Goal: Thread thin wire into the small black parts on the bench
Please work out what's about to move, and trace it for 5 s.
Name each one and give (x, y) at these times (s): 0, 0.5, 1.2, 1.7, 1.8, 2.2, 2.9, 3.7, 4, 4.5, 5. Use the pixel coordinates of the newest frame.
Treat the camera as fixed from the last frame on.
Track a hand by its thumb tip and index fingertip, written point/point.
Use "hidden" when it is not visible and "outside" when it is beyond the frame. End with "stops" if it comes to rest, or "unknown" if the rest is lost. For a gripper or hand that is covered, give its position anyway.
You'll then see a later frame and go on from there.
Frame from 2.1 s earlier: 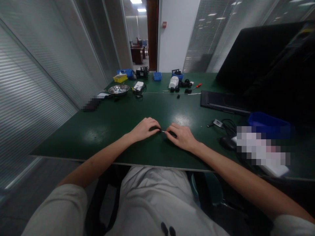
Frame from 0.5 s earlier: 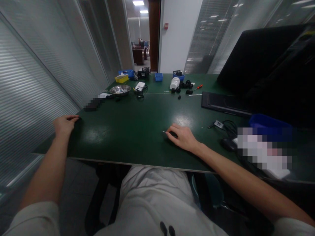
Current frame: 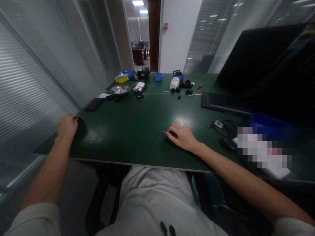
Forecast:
small black plastic part: (79, 119) (79, 118) (81, 119) (80, 119) (86, 117) (146, 126) (162, 133) stops
left hand: (79, 119)/(79, 117) (79, 119)/(78, 117) (79, 119)/(81, 118) (79, 119)/(76, 119) (86, 118)/(84, 118) (145, 127)/(145, 127) (160, 135)/(163, 131) (161, 135)/(164, 133) stops

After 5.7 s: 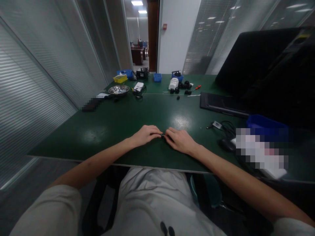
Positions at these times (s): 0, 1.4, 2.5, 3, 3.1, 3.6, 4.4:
small black screwdriver with metal tip: (169, 137) (174, 130) stops
small black plastic part: (163, 136) (162, 136) (80, 120) (74, 120) stops
left hand: (161, 137)/(164, 135) (161, 137)/(165, 134) (79, 121)/(78, 120) (73, 120)/(72, 120) (73, 120)/(72, 120) (72, 121)/(70, 120) (72, 120)/(69, 120)
right hand: (165, 137)/(167, 138) (169, 130)/(169, 131) stops

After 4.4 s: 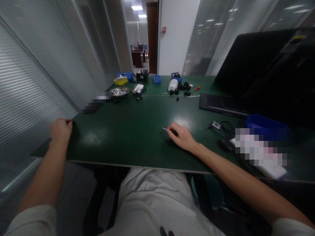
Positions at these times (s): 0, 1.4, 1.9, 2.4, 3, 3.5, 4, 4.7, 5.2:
small black plastic part: (73, 122) hidden (75, 121) (80, 120) (138, 123) (161, 136) stops

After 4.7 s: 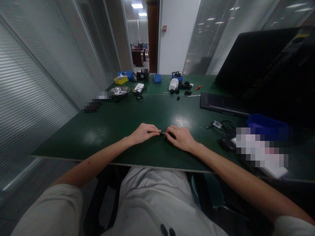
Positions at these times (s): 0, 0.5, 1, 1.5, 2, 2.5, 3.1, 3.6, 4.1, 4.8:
small black plastic part: (162, 134) (162, 134) (162, 135) (162, 136) (162, 135) (159, 135) (162, 137) (158, 133) (84, 119) (76, 121)
left hand: (159, 135)/(163, 134) (159, 135)/(163, 133) (159, 136)/(162, 134) (160, 137)/(163, 135) (160, 136)/(163, 135) (157, 129)/(160, 129) (160, 139)/(163, 134) (156, 134)/(160, 132) (85, 121)/(84, 118) (75, 121)/(73, 120)

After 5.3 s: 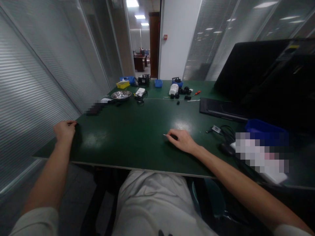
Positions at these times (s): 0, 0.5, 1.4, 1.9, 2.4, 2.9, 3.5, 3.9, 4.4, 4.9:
small black plastic part: (77, 124) (75, 124) (78, 124) (76, 125) (76, 125) (96, 122) (162, 137) stops
left hand: (76, 123)/(74, 124) (74, 125)/(74, 124) (78, 124)/(75, 124) (77, 123)/(74, 125) (76, 126)/(74, 126) (98, 123)/(96, 120) (162, 137)/(162, 137) stops

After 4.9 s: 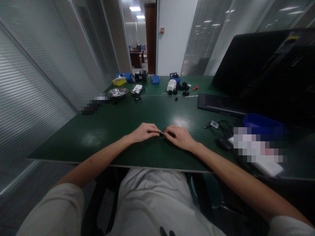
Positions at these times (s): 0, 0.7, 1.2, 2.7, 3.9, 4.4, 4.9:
small black plastic part: (161, 134) (162, 134) (162, 134) (159, 135) (74, 120) stops
left hand: (159, 136)/(163, 134) (160, 136)/(164, 135) (159, 135)/(164, 135) (157, 136)/(160, 134) (74, 121)/(72, 121) stops
right hand: (166, 135)/(166, 135) (163, 135)/(165, 136) (163, 135)/(165, 135) (164, 132)/(166, 129) (165, 132)/(166, 131) stops

